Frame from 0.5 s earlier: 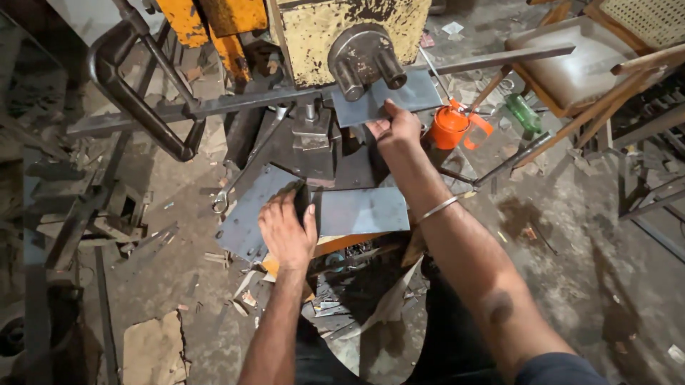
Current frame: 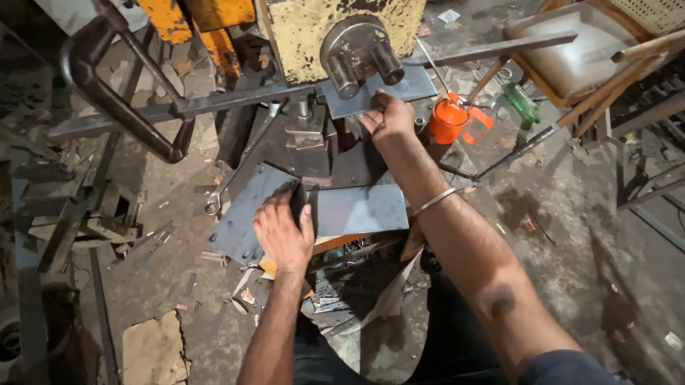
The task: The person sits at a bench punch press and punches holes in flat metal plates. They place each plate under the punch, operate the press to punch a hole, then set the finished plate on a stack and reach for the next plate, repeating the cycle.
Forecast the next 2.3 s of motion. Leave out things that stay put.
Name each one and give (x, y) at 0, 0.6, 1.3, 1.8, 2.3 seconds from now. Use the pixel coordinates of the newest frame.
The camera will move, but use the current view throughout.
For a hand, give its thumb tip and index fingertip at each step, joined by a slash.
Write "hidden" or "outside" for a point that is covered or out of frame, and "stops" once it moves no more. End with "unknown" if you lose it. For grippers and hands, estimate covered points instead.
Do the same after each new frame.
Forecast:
rectangular gray metal plate: (379, 89) (384, 92) (381, 88) (376, 87) (380, 207)
left hand: (308, 205)/(287, 190) (302, 209)/(280, 197) (302, 202)/(284, 189) (301, 207)/(284, 195) (339, 222)/(347, 227)
right hand: (382, 89)/(378, 94) (384, 97)/(381, 98) (380, 89)/(379, 96) (375, 92)/(371, 94) (404, 206)/(403, 213)

